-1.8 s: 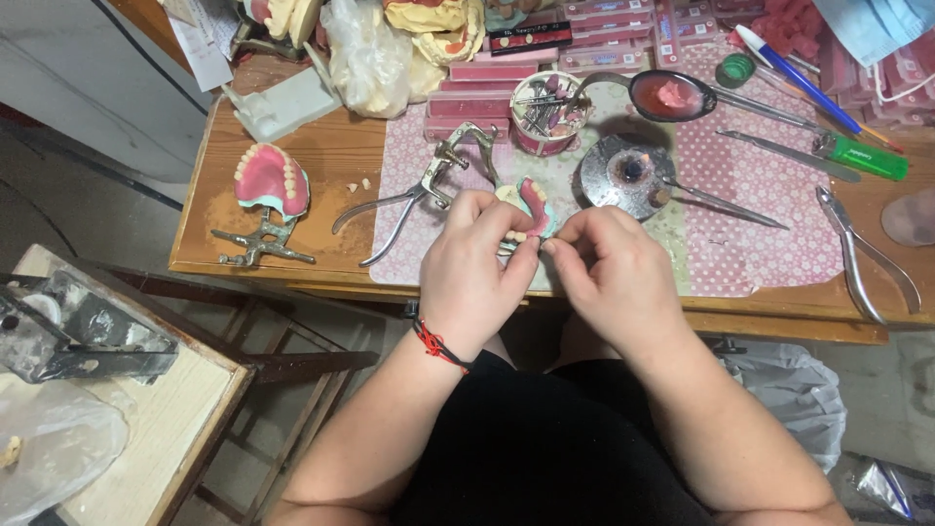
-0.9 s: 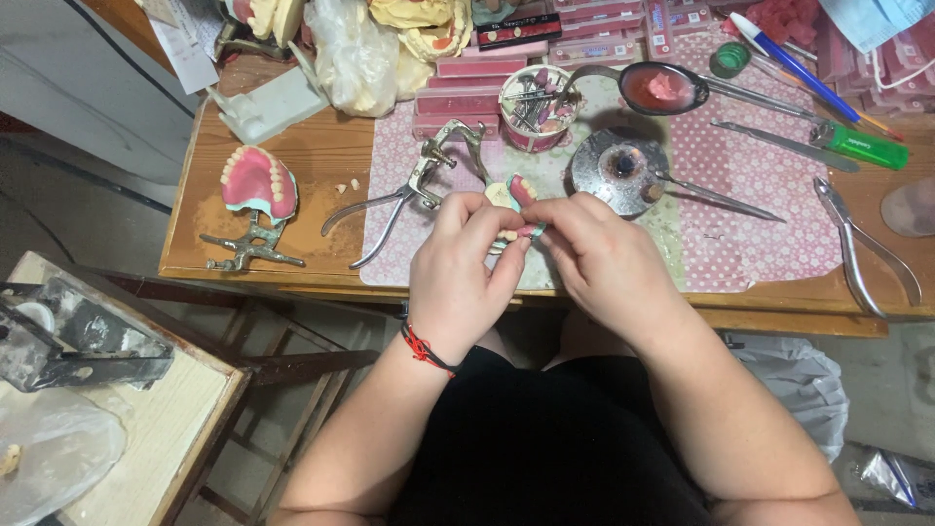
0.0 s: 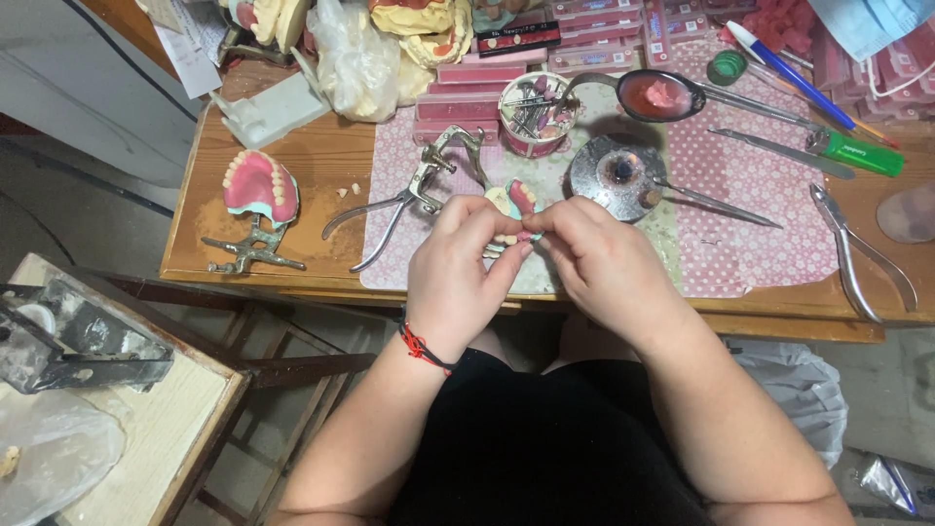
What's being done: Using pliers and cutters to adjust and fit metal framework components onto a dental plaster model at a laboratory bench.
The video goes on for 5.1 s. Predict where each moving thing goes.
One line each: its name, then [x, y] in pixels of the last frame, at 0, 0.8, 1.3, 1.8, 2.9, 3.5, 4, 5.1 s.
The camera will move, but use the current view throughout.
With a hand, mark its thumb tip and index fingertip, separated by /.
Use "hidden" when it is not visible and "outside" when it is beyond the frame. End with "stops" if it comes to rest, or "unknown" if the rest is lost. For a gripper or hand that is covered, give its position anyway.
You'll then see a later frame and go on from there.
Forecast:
small metal wire clasp: hidden hidden hidden [528, 236] [527, 236] [530, 238] [528, 245] [594, 343]
left hand: [523, 247]/[513, 233] [525, 245]/[516, 235] [525, 246]/[516, 233] [524, 245]/[513, 235] [516, 249]/[513, 236] [516, 250]/[513, 234] [517, 251]/[514, 234] [579, 346]/[580, 346]
right hand: [538, 239]/[530, 228] [537, 241]/[527, 227] [538, 239]/[533, 231] [548, 243]/[536, 232] [540, 236]/[539, 234] [540, 238]/[540, 219] [539, 243]/[547, 245] [619, 341]/[620, 325]

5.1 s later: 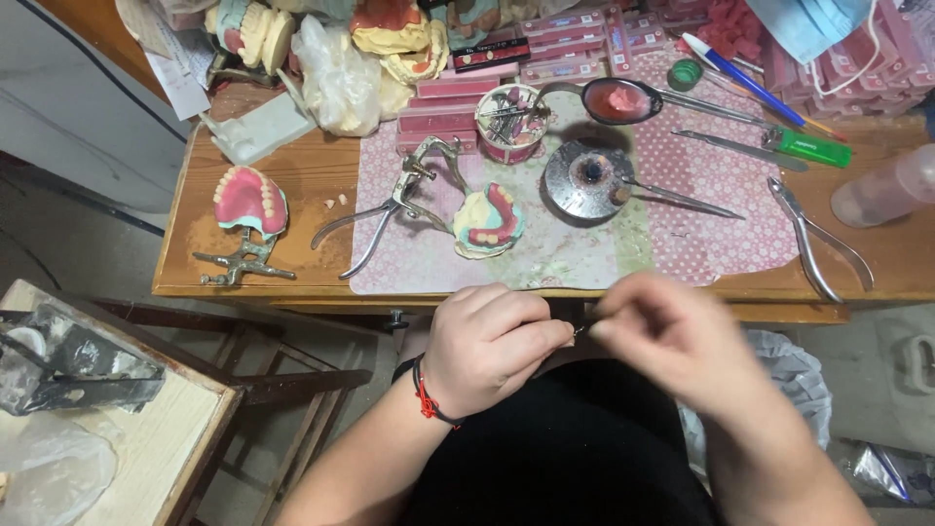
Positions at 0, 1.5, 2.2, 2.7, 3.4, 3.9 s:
steel wire cutters: [811, 235] [612, 370] [604, 360] [598, 361] [596, 363] [604, 352]
small metal wire clasp: [579, 330] [569, 346] [559, 330] hidden hidden [567, 321]
left hand: [563, 331]/[565, 332] [567, 355]/[563, 340] [562, 338]/[570, 319] [554, 328]/[566, 323] [560, 332]/[566, 324] [550, 327]/[552, 308]
right hand: [603, 330]/[604, 314] [632, 405]/[570, 379] [621, 373]/[591, 374] [609, 375]/[584, 390] [585, 372]/[588, 402] [595, 366]/[587, 390]

